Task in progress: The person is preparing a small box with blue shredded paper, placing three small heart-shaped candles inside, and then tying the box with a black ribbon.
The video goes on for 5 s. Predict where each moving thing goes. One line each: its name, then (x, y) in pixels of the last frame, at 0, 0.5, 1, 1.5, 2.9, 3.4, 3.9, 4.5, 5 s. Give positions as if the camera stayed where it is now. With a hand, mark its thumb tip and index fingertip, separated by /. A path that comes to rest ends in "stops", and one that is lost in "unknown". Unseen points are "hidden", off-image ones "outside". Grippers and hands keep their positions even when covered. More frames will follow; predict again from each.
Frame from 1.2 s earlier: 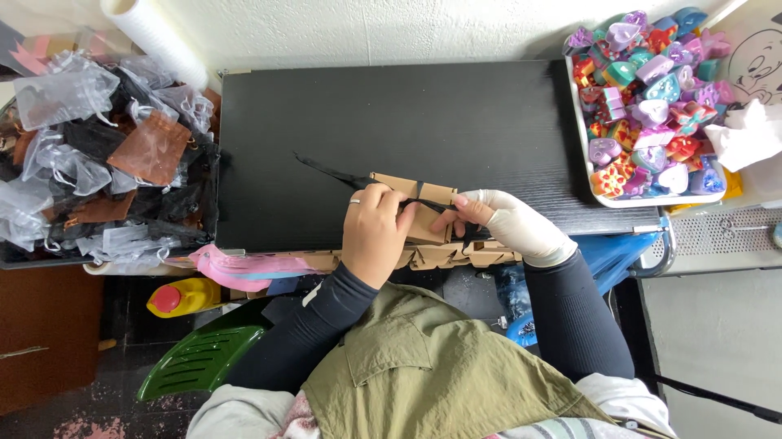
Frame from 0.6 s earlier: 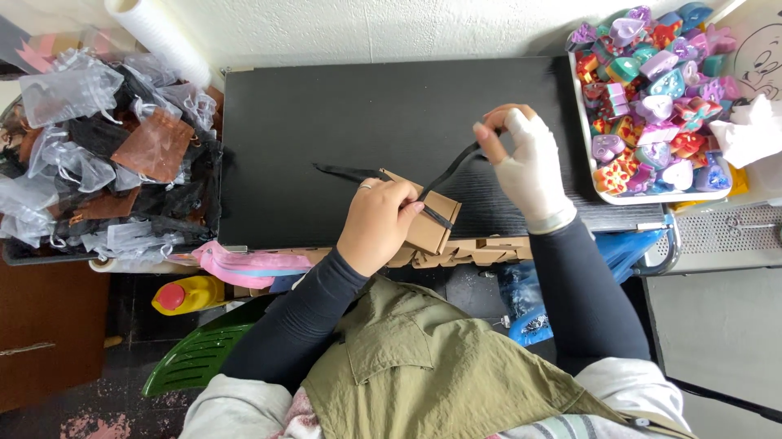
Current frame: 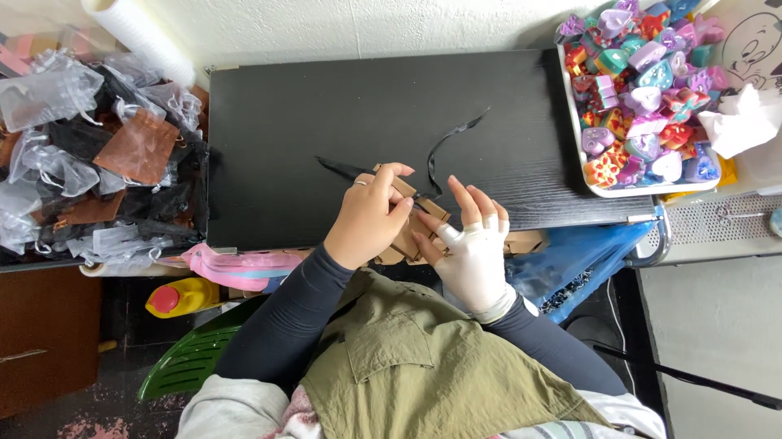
black ribbon: (428, 195) (427, 194) (427, 190) (425, 195) (409, 212) (403, 215) (400, 214) (399, 213) (407, 210)
left hand: (408, 201)/(408, 173) (410, 195)/(411, 168) (413, 194)/(414, 169) (436, 207)/(421, 173) (367, 224)/(346, 237) (376, 247)/(357, 258) (373, 239)/(368, 238) (383, 249)/(378, 247) (403, 218)/(413, 200)
right hand: (418, 239)/(423, 219) (411, 222)/(422, 215) (429, 249)/(438, 233) (445, 311)/(448, 279) (432, 203)/(434, 193) (435, 219)/(413, 210) (437, 218)/(407, 209) (434, 214)/(408, 209) (440, 216)/(425, 214)

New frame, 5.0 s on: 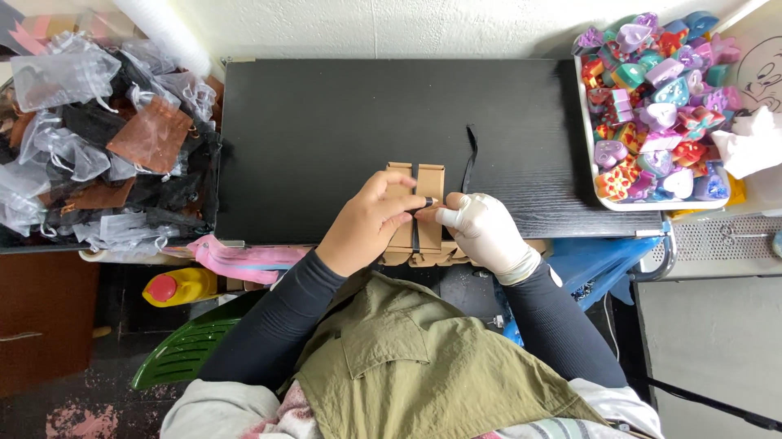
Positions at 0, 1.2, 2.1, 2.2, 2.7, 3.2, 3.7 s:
black ribbon: (417, 212) (431, 224) (420, 235) (421, 234) (420, 225) stops
left hand: (412, 220)/(423, 202) (426, 226)/(437, 190) (420, 228)/(431, 225) (420, 228)/(430, 224) (422, 229)/(418, 202) (373, 221)/(353, 205) (369, 224)/(348, 213)
right hand: (448, 220)/(434, 216) (446, 194)/(449, 219) (437, 225)/(449, 219) (436, 226)/(451, 219) (430, 239)/(439, 221) (464, 218)/(468, 218) (469, 220)/(469, 227)

